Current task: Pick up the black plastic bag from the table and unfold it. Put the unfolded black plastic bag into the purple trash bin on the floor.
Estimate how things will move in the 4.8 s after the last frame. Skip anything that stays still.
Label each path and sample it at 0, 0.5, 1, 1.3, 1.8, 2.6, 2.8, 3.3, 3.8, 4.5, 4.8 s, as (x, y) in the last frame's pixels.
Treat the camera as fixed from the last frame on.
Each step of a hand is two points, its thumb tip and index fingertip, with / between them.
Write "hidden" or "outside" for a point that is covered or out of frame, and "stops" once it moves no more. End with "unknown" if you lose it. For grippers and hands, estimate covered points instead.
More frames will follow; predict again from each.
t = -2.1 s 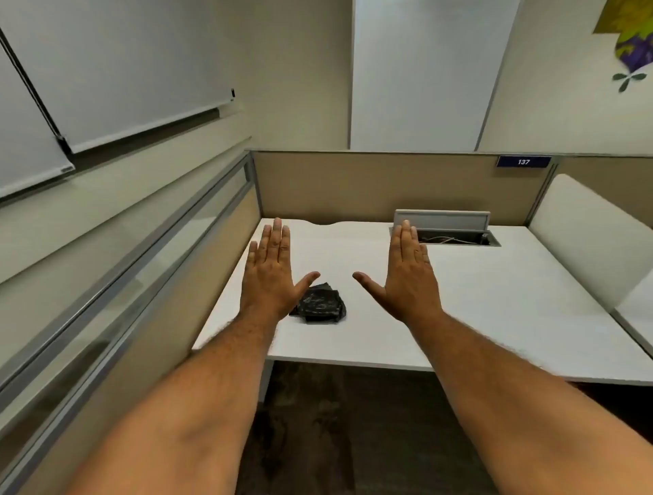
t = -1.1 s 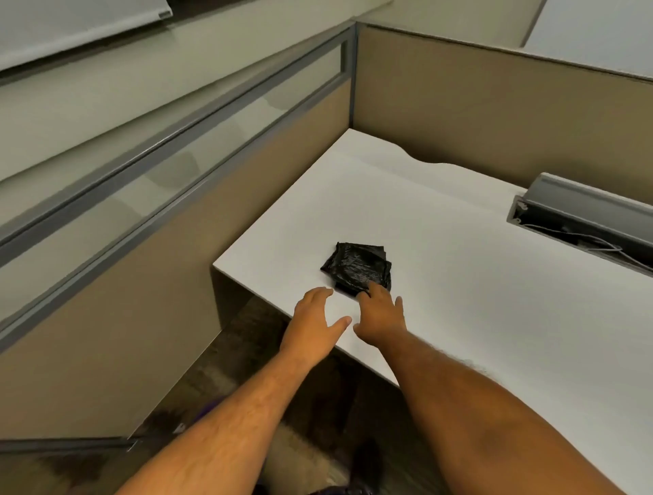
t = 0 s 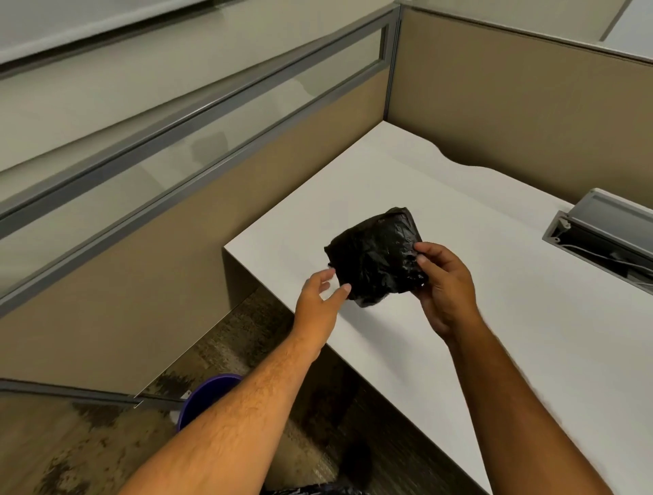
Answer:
black plastic bag: (375, 255) (359, 302) (266, 320) (241, 333) (231, 333) (188, 396) (212, 415) (239, 450) (193, 448) (126, 410) (128, 422)
left hand: (346, 282)/(332, 269) (322, 297)/(326, 292) (247, 289)/(261, 288) (154, 286)/(184, 292) (81, 305)/(101, 312) (150, 388)/(172, 383) (193, 408)/(195, 418) (189, 420)/(201, 439) (112, 404)/(129, 415) (65, 368)/(69, 377) (67, 376)/(50, 377)
right hand: (416, 262)/(413, 250) (401, 290)/(391, 278) (264, 359)/(265, 328) (274, 334)/(263, 326) (317, 364)/(319, 351) (208, 424)/(207, 407) (254, 422)/(245, 405) (247, 461)/(254, 465) (222, 451)/(214, 434) (156, 444)/(176, 427) (178, 464)/(168, 452)

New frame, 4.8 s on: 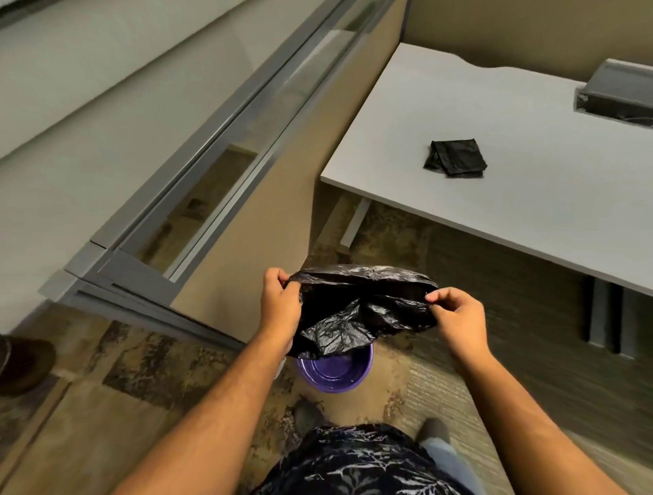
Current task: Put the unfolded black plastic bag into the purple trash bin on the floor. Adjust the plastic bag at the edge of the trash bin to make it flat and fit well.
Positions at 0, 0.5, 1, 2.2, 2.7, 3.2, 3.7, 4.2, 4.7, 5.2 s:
black plastic bag: (359, 308) (416, 328) (413, 377) (336, 351) (334, 334) (334, 334) (332, 339) (337, 355) (334, 353) (331, 356)
left hand: (295, 283)/(290, 283) (364, 309)/(377, 307) (380, 391)/(357, 341) (315, 359)/(297, 330) (321, 337)/(303, 321) (321, 340)/(301, 341) (315, 367)/(301, 328) (326, 394)/(331, 385) (308, 390)/(313, 390) (305, 389)/(302, 384)
right hand: (433, 312)/(426, 303) (450, 321)/(469, 316) (447, 390)/(440, 361) (357, 353)/(363, 330) (350, 332)/(358, 319) (348, 329)/(357, 327) (351, 337)/(354, 316) (368, 373)/(369, 345) (363, 357)/(372, 356) (361, 361)/(369, 360)

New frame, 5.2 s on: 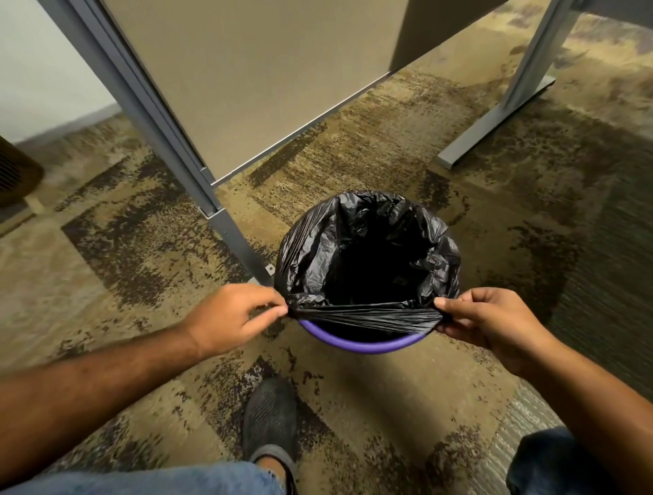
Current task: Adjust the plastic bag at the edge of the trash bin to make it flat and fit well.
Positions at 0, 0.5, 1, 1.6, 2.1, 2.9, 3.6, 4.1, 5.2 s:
black plastic bag: (367, 265) (371, 268) (375, 272) (376, 278) (375, 278) (367, 274) (373, 266) (369, 262) (368, 262)
purple trash bin: (367, 275) (367, 275) (367, 275) (367, 275) (367, 275) (366, 277) (375, 263) (374, 255) (374, 255)
left hand: (282, 307)/(284, 301) (283, 320)/(285, 309) (321, 342)/(309, 326) (324, 340)/(321, 342) (299, 307)/(294, 311) (291, 263)/(307, 265) (285, 258)/(291, 262) (271, 286)/(279, 279) (325, 365)/(331, 363)
right hand: (435, 305)/(454, 312) (454, 322)/(463, 323) (431, 345)/(417, 311) (413, 357)/(423, 367) (433, 314)/(441, 332) (467, 265)/(451, 284) (442, 309)/(447, 304) (459, 324)/(456, 319) (431, 338)/(434, 332)

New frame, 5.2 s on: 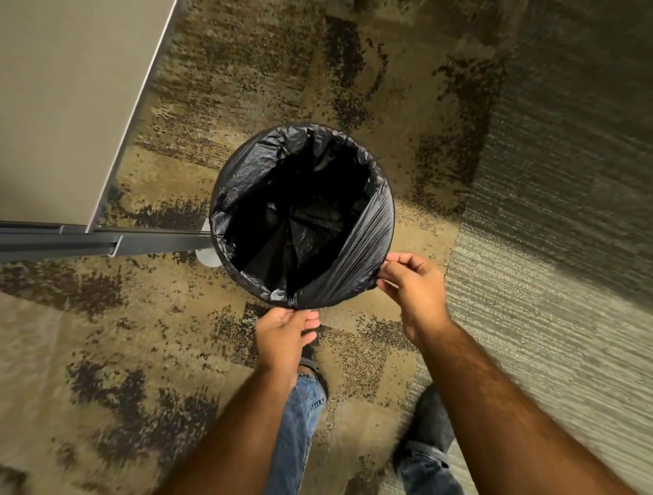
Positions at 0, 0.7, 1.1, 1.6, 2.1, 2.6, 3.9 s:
black plastic bag: (302, 216) (312, 218) (302, 211) (302, 215) (461, 182) outside outside
purple trash bin: (302, 217) (302, 217) (302, 217) (302, 217) (460, 184) outside outside
left hand: (302, 315)/(307, 313) (307, 320)/(310, 311) (224, 282)/(220, 266) (223, 235)/(210, 217) (354, 202)/(345, 170) (561, 123)/(558, 106) unknown
right hand: (379, 268)/(381, 262) (389, 273)/(386, 266) (397, 233)/(420, 210) (374, 252)/(383, 227) (536, 241)/(553, 208) outside outside

